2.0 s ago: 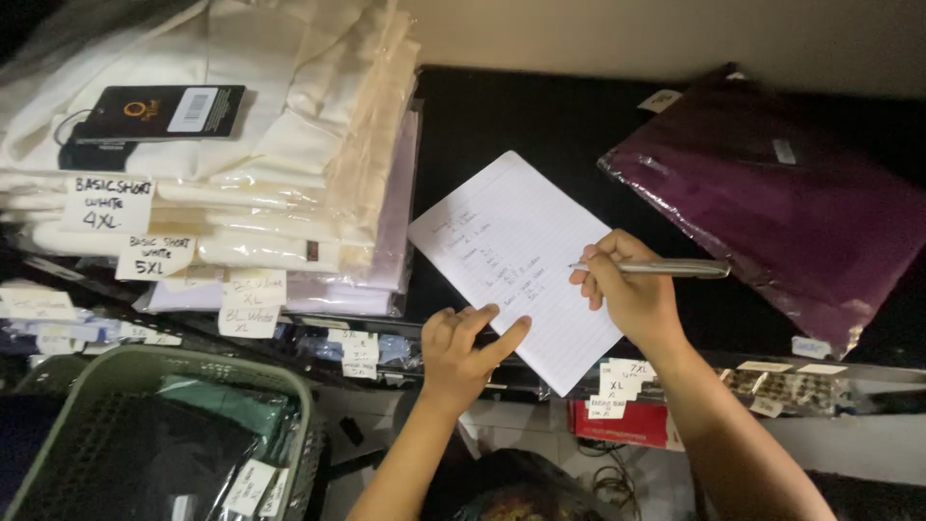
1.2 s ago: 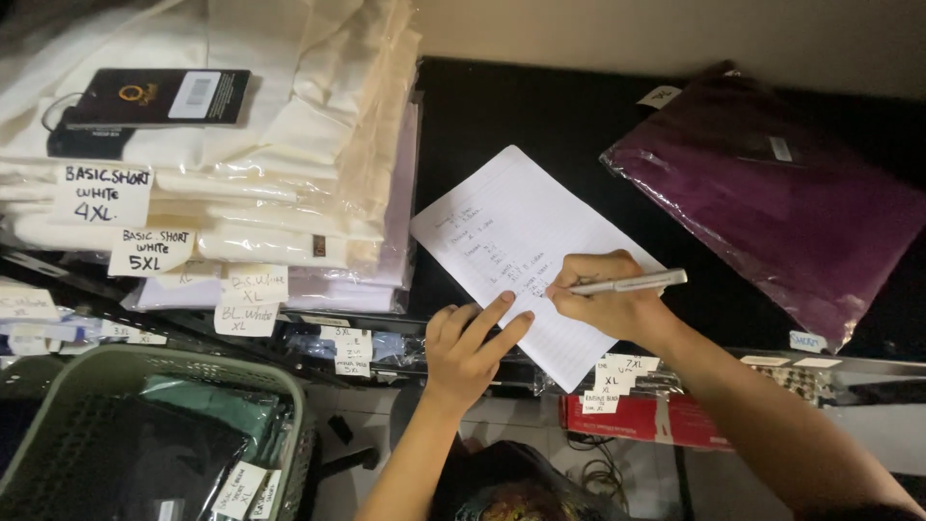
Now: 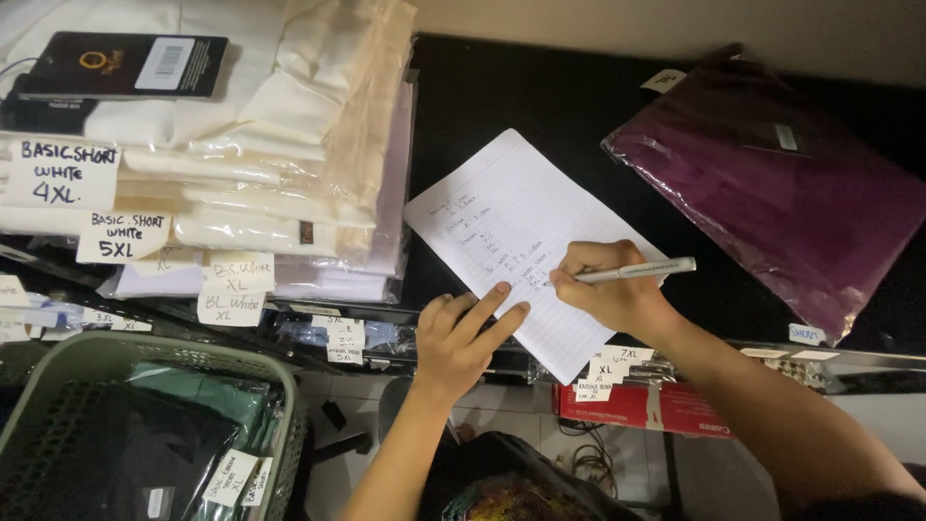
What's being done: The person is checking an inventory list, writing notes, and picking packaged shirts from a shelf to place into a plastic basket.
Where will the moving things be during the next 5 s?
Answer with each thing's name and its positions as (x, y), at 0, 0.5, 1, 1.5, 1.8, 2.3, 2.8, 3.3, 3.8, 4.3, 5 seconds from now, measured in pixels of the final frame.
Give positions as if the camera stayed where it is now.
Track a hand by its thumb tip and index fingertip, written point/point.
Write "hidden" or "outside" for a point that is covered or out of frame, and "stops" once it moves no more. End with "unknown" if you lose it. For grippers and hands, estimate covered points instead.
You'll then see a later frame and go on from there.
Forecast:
silver pen: (625, 272) (620, 270) (619, 269) (656, 254) (656, 257) (635, 266) (621, 265) (627, 264) (623, 268) (656, 266) (646, 267)
left hand: (479, 318)/(529, 303) (481, 319)/(531, 304) (486, 322)/(529, 305) (490, 328)/(527, 306) (493, 327)/(527, 304) (491, 323)/(529, 303) (485, 320)/(531, 302) (483, 322)/(532, 302) (485, 322)/(531, 302) (489, 317)/(535, 309) (513, 343)/(513, 316)
right hand: (559, 274)/(577, 292) (559, 275)/(576, 294) (556, 276)/(574, 293) (579, 257)/(592, 275) (586, 270)/(592, 282) (566, 273)/(572, 280) (562, 272)/(585, 290) (567, 271)/(588, 288) (567, 271)/(593, 291) (578, 274)/(591, 282) (574, 292)/(578, 299)

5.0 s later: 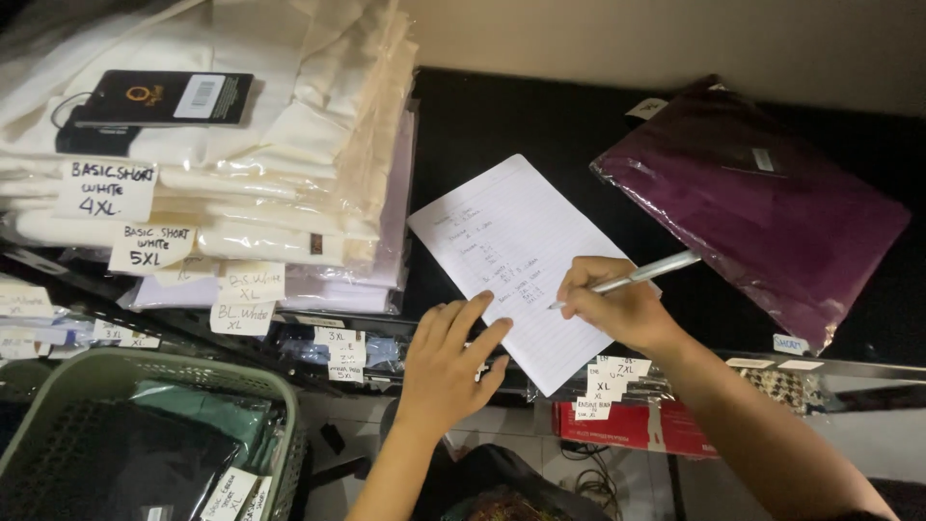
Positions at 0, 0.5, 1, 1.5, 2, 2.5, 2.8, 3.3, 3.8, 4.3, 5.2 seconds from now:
silver pen: (631, 278) (627, 295) (632, 294) (582, 356) (540, 409) (503, 455) outside outside outside outside outside
left hand: (506, 351)/(506, 325) (477, 332)/(525, 331) (483, 344)/(515, 328) (472, 330)/(519, 330) outside outside outside outside outside outside outside
right hand: (564, 303)/(568, 309) (555, 301)/(554, 311) (561, 300)/(556, 305) (622, 278)/(624, 287) unknown

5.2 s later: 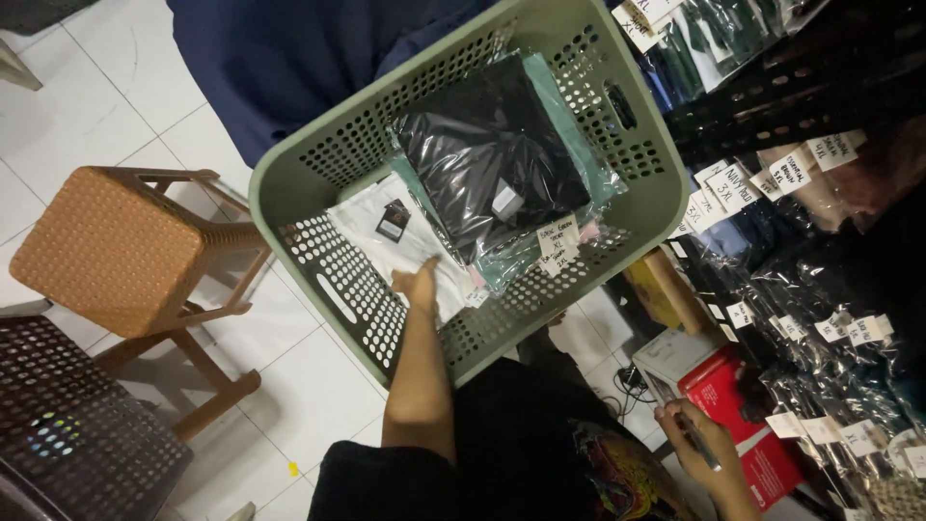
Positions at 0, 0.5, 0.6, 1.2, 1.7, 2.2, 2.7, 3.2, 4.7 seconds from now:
silver pen: (692, 434) (702, 445) (701, 444) (691, 419) (686, 375) (695, 367) (669, 420) hidden hidden
packaged white short-sleeve shirt: (402, 246) (404, 252) (404, 253) (405, 247) (376, 292) (533, 188) (490, 177) (495, 171) (526, 186)
left hand: (440, 256)/(391, 276) (422, 254)/(423, 268) (430, 259)/(425, 263) (436, 260)/(405, 258) (389, 326)/(332, 291) (541, 242)/(472, 171) (470, 211)/(418, 219) (454, 217)/(410, 204) (496, 238)/(492, 209)
right hand: (660, 416)/(665, 423) (669, 421)/(671, 426) (670, 423)/(673, 428) (664, 405)/(668, 409) (652, 353)/(657, 368) (666, 351)/(670, 355) (645, 404)/(640, 418) (627, 421)/(627, 421) (647, 391)/(644, 399)

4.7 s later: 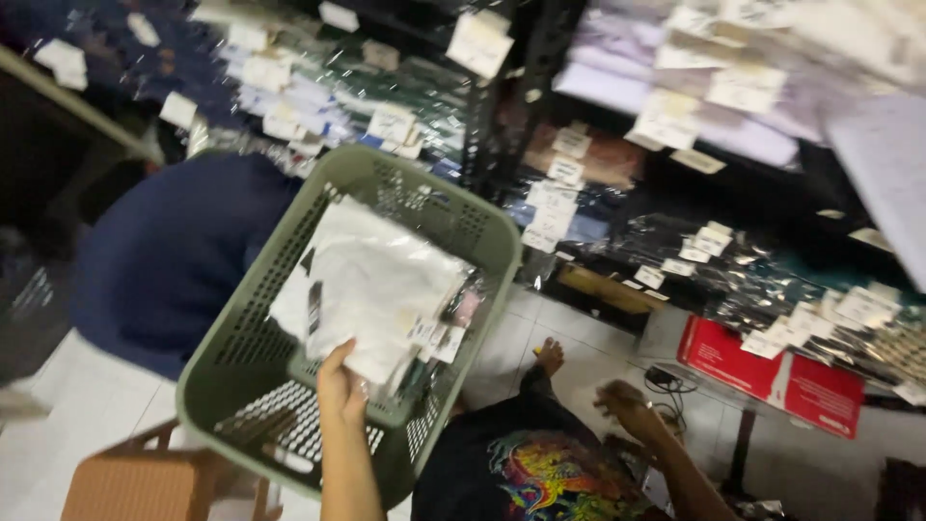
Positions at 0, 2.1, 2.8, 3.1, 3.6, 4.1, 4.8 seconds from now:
handwritten inventory notebook: (886, 174) (886, 174) outside outside outside outside outside
packaged white short-sleeve shirt: (383, 289) outside outside stops
left hand: (356, 343)/(354, 322) outside outside outside outside outside outside
right hand: (598, 388)/(602, 397) outside outside outside outside outside outside

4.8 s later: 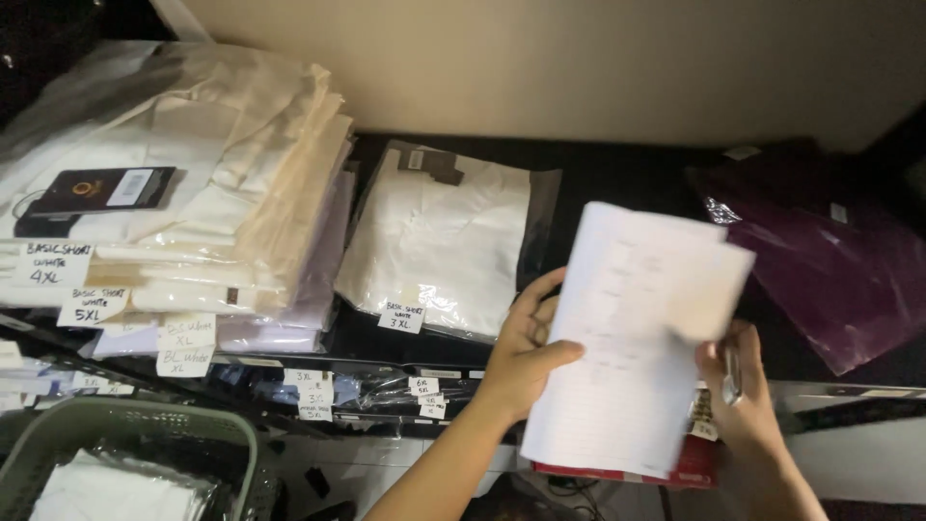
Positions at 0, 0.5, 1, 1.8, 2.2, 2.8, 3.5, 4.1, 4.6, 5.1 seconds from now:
silver pen: (731, 370) hidden hidden (516, 503) (448, 498) hidden hidden (402, 516) outside outside
handwritten inventory notebook: (637, 340) (684, 276) (654, 293) stops
packaged white long-sleeve shirt: (119, 492) (119, 492) (119, 492) outside outside outside outside outside (329, 464) (458, 439)
left hand: (582, 348)/(567, 272) (572, 323)/(548, 265) outside/(203, 519) outside outside outside outside outside outside/(243, 506) (353, 490)/(358, 430)
right hand: (708, 333)/(720, 329) (730, 271)/(738, 258) unknown

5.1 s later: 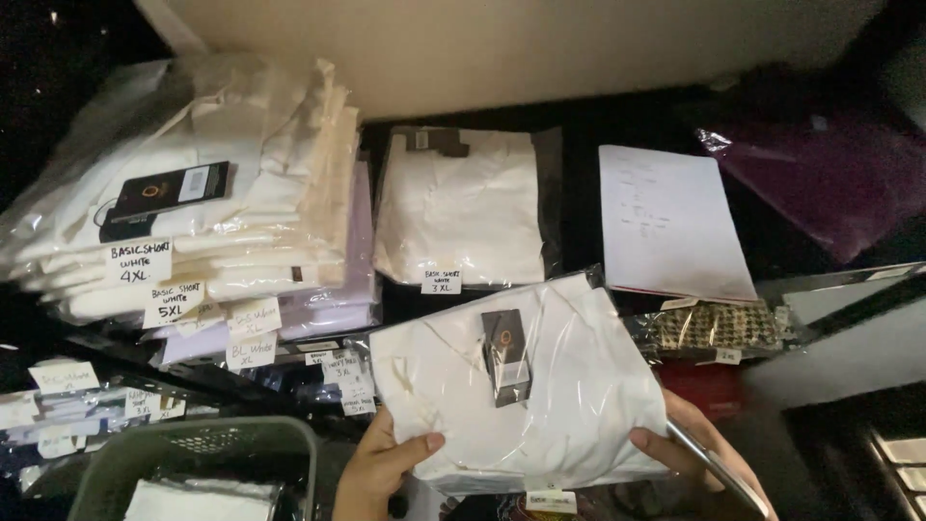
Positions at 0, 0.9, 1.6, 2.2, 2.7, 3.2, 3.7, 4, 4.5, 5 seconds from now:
silver pen: (716, 467) (709, 437) (617, 303) (618, 261) (590, 291) (608, 235) (538, 269) (550, 250) (549, 228) (502, 164)
packaged white long-sleeve shirt: (518, 384) (520, 360) (497, 210) (512, 215) (513, 232) (510, 196) (482, 225) (484, 223) (481, 201) (448, 152)
left hand: (436, 441)/(426, 392) (441, 385)/(423, 338) (464, 238)/(431, 211) (457, 271)/(432, 219) (455, 264)/(426, 235) (485, 278)/(459, 238) (489, 294)/(455, 304) (495, 299)/(482, 254) (494, 301)/(477, 246) (486, 308)/(477, 244)
right hand: (631, 423)/(619, 375) (640, 411)/(609, 388) (573, 298)/(593, 258) (593, 240)/(580, 233) (587, 270)/(546, 270) (587, 190)/(584, 181) (530, 253)/(494, 233) (561, 236)/(515, 214) (512, 209)/(512, 170) (498, 167)/(487, 161)

